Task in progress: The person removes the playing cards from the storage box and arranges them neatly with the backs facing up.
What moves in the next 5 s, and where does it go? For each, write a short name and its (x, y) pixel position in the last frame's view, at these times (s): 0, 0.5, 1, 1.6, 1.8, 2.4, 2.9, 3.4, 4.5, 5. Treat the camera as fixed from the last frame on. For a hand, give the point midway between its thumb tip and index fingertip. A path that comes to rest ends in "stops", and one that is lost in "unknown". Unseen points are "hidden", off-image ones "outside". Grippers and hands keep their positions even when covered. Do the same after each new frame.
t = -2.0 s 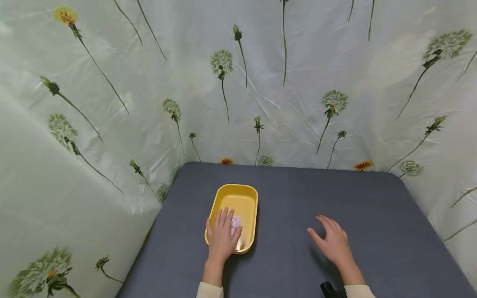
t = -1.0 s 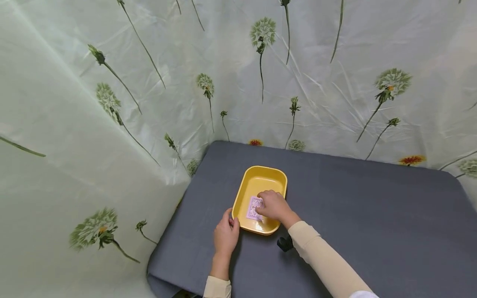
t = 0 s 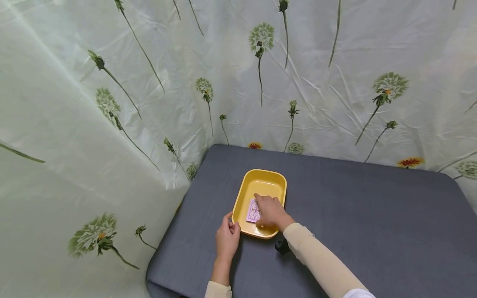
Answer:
pink-backed playing card: (255, 210) (263, 200) (286, 191) (300, 201) (299, 207) (298, 210) stops
right hand: (253, 211) (260, 200) (283, 190) (299, 201) (298, 206) (294, 208) (273, 195) (255, 208) (251, 213) (250, 212)

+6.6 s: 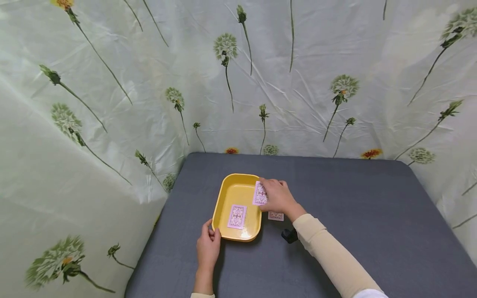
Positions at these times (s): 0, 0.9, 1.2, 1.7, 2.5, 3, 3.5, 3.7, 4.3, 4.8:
pink-backed playing card: (262, 194) (295, 207) (295, 210) stops
right hand: (257, 193) (291, 206) (292, 210) (292, 212) (273, 198) (250, 198) (238, 211) (238, 214) (234, 218) (234, 219)

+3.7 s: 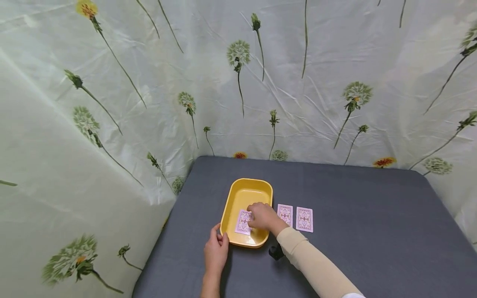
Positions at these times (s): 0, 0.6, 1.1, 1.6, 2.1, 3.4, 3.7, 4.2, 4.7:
pink-backed playing card: (244, 222) (244, 222) (243, 222) (243, 221) (244, 221) (251, 209) (259, 205) (270, 204) (288, 206)
right hand: (246, 219) (242, 223) (242, 224) (241, 224) (240, 223) (249, 217) (256, 212) (267, 208) (284, 209)

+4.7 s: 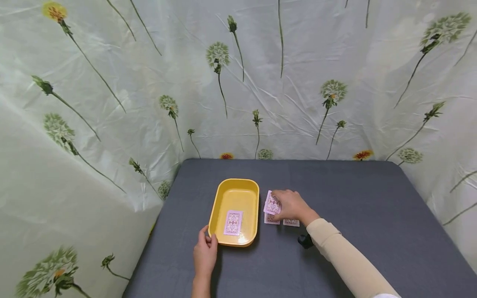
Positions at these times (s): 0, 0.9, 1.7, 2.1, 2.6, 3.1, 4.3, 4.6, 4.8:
pink-backed playing card: (273, 203) (298, 213) (312, 217) stops
right hand: (270, 206) (297, 215) (310, 218) (310, 219) (294, 208) (272, 204) (235, 214) (234, 218) (233, 223)

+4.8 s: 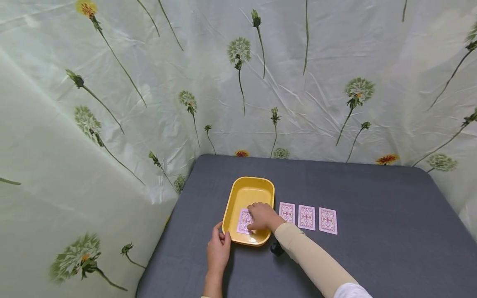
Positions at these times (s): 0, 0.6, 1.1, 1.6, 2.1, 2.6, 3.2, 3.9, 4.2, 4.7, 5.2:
pink-backed playing card: (245, 221) (245, 221) (245, 221) (246, 219) (252, 216) (261, 209) (279, 203) (306, 205) (320, 208) (345, 218) (353, 227)
right hand: (247, 221) (244, 223) (245, 223) (246, 224) (254, 225) (263, 217) (279, 211) (308, 212) (322, 216) (347, 224) (354, 230)

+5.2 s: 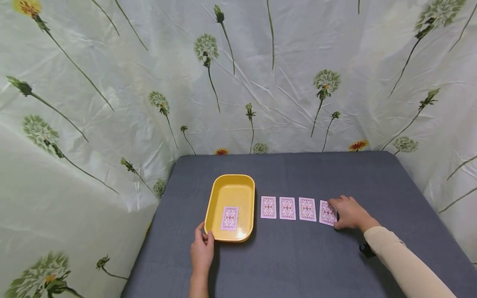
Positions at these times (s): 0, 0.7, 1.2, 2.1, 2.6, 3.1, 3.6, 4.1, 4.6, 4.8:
right hand: (330, 216) (319, 207) (302, 201) (256, 199) (235, 205) (228, 216) (228, 223) (224, 223) stops

